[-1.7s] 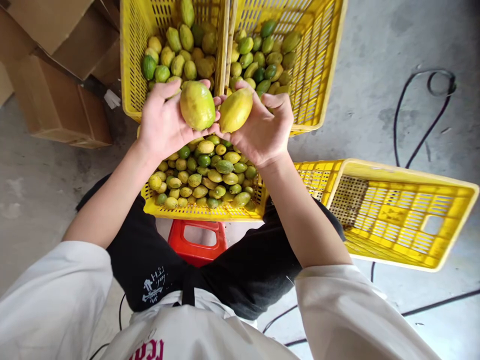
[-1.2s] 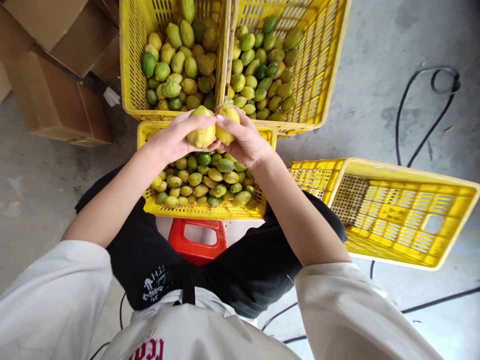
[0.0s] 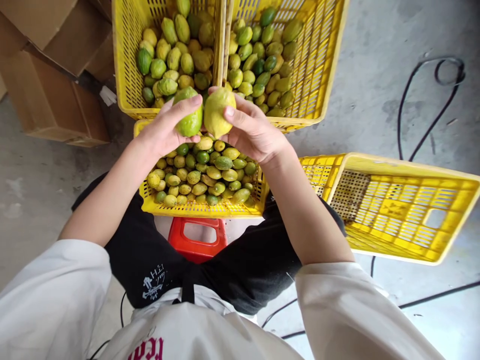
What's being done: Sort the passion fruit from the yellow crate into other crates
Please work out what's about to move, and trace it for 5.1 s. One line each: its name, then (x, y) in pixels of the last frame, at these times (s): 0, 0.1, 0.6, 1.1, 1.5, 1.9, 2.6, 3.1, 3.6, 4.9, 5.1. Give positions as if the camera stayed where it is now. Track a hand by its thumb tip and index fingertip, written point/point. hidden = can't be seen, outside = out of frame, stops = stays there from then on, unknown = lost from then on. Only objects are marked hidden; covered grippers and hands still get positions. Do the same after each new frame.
green-yellow oval fruit: (187, 112) (194, 121) (199, 110) (206, 146) (199, 116) (206, 120) (192, 108) (204, 113) (198, 109) (205, 120) (209, 118)
yellow oval fruit: (219, 112) (224, 118) (230, 108) (224, 121) (226, 112) (228, 122) (218, 110) (229, 109) (227, 105) (233, 116) (236, 117)
left hand: (204, 95)/(205, 102) (207, 99)/(209, 107) (207, 101)/(205, 98) (213, 123)/(218, 130) (211, 104)/(204, 107) (207, 114)/(211, 112) (212, 100)/(203, 93) (211, 113)/(202, 104) (206, 95)/(203, 91) (211, 118)/(214, 105) (219, 115)/(214, 100)
right hand: (218, 107)/(215, 91) (212, 112)/(212, 99) (235, 101)/(233, 91) (207, 132)/(218, 111) (226, 108)/(236, 93) (217, 118)/(224, 108) (221, 113)/(224, 93) (218, 122)/(236, 93) (235, 102)/(231, 87) (211, 129)/(228, 105) (227, 107)/(230, 97)

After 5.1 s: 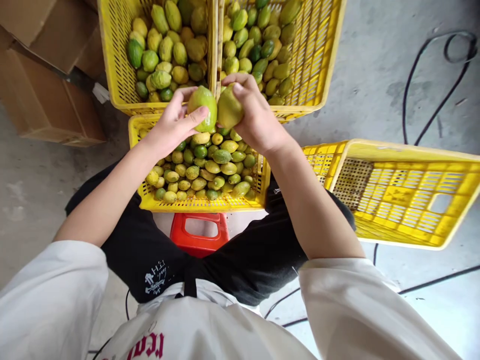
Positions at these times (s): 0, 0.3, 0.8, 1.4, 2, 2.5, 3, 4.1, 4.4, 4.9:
green-yellow oval fruit: (202, 109) (190, 115) (204, 121) (196, 116) (189, 117) (197, 118) (192, 116) (194, 116) (197, 116) (192, 106)
yellow oval fruit: (229, 106) (217, 108) (229, 110) (224, 108) (215, 111) (224, 110) (216, 113) (220, 113) (224, 111) (221, 106)
left hand: (212, 105)/(206, 90) (210, 111)/(202, 105) (209, 114)/(206, 109) (195, 97)/(208, 104) (207, 109)/(199, 105) (205, 119)/(200, 106) (200, 112)/(200, 102) (218, 110)/(204, 108) (196, 100)/(202, 103) (204, 99)/(201, 95)
right hand: (220, 95)/(222, 85) (211, 112)/(215, 94) (217, 106)/(226, 94) (207, 109)/(221, 94) (211, 114)/(219, 97) (203, 124)/(224, 98) (211, 118)/(216, 95) (202, 119)/(218, 101) (210, 111)/(222, 94) (205, 115)/(220, 93)

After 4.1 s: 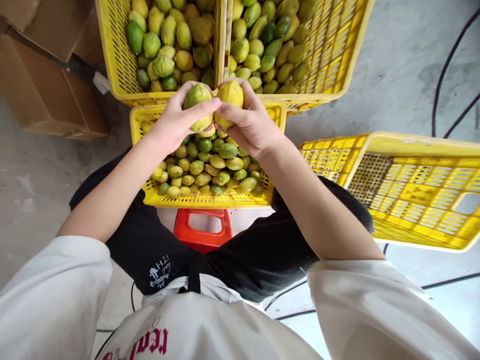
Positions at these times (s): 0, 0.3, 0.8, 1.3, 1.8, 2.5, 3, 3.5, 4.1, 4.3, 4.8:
green-yellow oval fruit: (199, 106) (202, 106) (197, 95) (203, 90) (199, 104) (194, 102) (200, 116) (201, 104) (202, 135) (192, 114) hidden
yellow oval fruit: (229, 102) (233, 99) (230, 93) (236, 91) (230, 99) (225, 101) (229, 110) (232, 100) (224, 135) (238, 108) hidden
left hand: (226, 99)/(210, 97) (202, 88)/(208, 91) (210, 86)/(207, 81) (204, 72)/(206, 64) (211, 95)/(207, 88) (207, 89)/(197, 79) (215, 109)/(210, 95) (206, 92)/(202, 77) (203, 118)/(205, 115) (184, 100)/(189, 97) (179, 87)/(190, 84)
right hand: (208, 109)/(227, 88) (217, 100)/(231, 80) (212, 104)/(229, 78) (228, 92)/(232, 67) (214, 103)/(225, 83) (217, 95)/(221, 81) (209, 100)/(219, 92) (226, 72)/(227, 74) (221, 121)/(224, 118) (246, 97)/(241, 97) (248, 99)/(243, 95)

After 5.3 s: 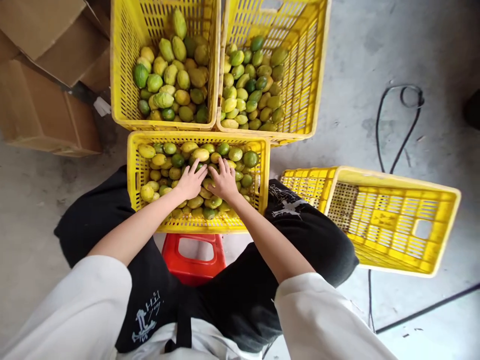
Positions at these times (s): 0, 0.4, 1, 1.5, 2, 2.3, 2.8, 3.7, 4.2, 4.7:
round bright green fruit: hidden hidden (196, 171) (197, 170) (175, 172) (174, 206) (165, 237) (172, 240) (178, 234) (182, 227)
mottled yellow-green fruit: hidden hidden (218, 175) (217, 174) (209, 177) (211, 193) (230, 231) (213, 237) (205, 237) (216, 224)
left hand: (200, 185)/(210, 171) (197, 178)/(203, 166) (199, 171)/(201, 169) (200, 170)/(202, 168) (186, 166)/(182, 169) (179, 191)/(174, 198) (161, 227)/(161, 229) (172, 230)/(170, 227) (180, 224)/(181, 226) (175, 217)/(182, 222)
right hand: (211, 183)/(210, 168) (210, 176)/(213, 170) (210, 175)/(212, 170) (210, 175)/(212, 170) (204, 167)/(206, 172) (215, 174)/(207, 184) (232, 222)/(232, 218) (216, 235)/(216, 218) (201, 226)/(203, 220) (219, 221)/(217, 211)

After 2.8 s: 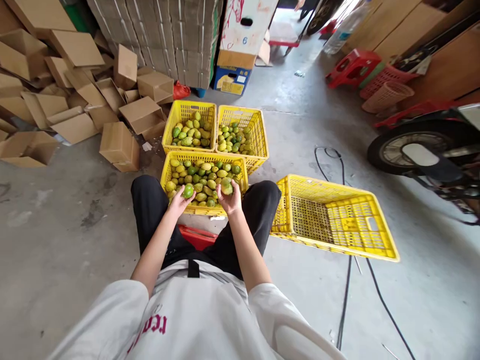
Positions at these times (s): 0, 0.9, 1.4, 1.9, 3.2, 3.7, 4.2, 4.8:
mottled yellow-green fruit: (227, 187) (217, 194) (211, 201) (219, 190) (218, 187) (216, 190) (218, 193) (219, 192)
left hand: (188, 183)/(187, 185) (193, 186)/(192, 186) (197, 189)/(197, 192) (193, 187)/(198, 187) stops
right hand: (228, 179)/(228, 179) (219, 188)/(219, 185) (210, 191)/(210, 191) (221, 186)/(219, 183) stops

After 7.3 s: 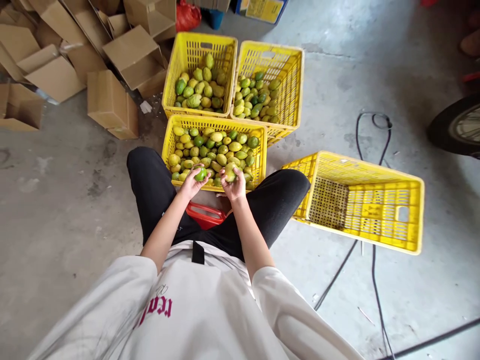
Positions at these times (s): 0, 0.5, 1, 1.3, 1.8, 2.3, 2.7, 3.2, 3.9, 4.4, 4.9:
left hand: (201, 169)/(202, 164) (197, 168)/(200, 164) (194, 168)/(200, 163) (198, 166)/(203, 165) (195, 166)/(203, 162) (199, 168)/(201, 167) (195, 166)/(201, 164) (194, 165)/(200, 165) (197, 166)/(199, 167) (192, 162)/(196, 162) (198, 166)/(200, 167)

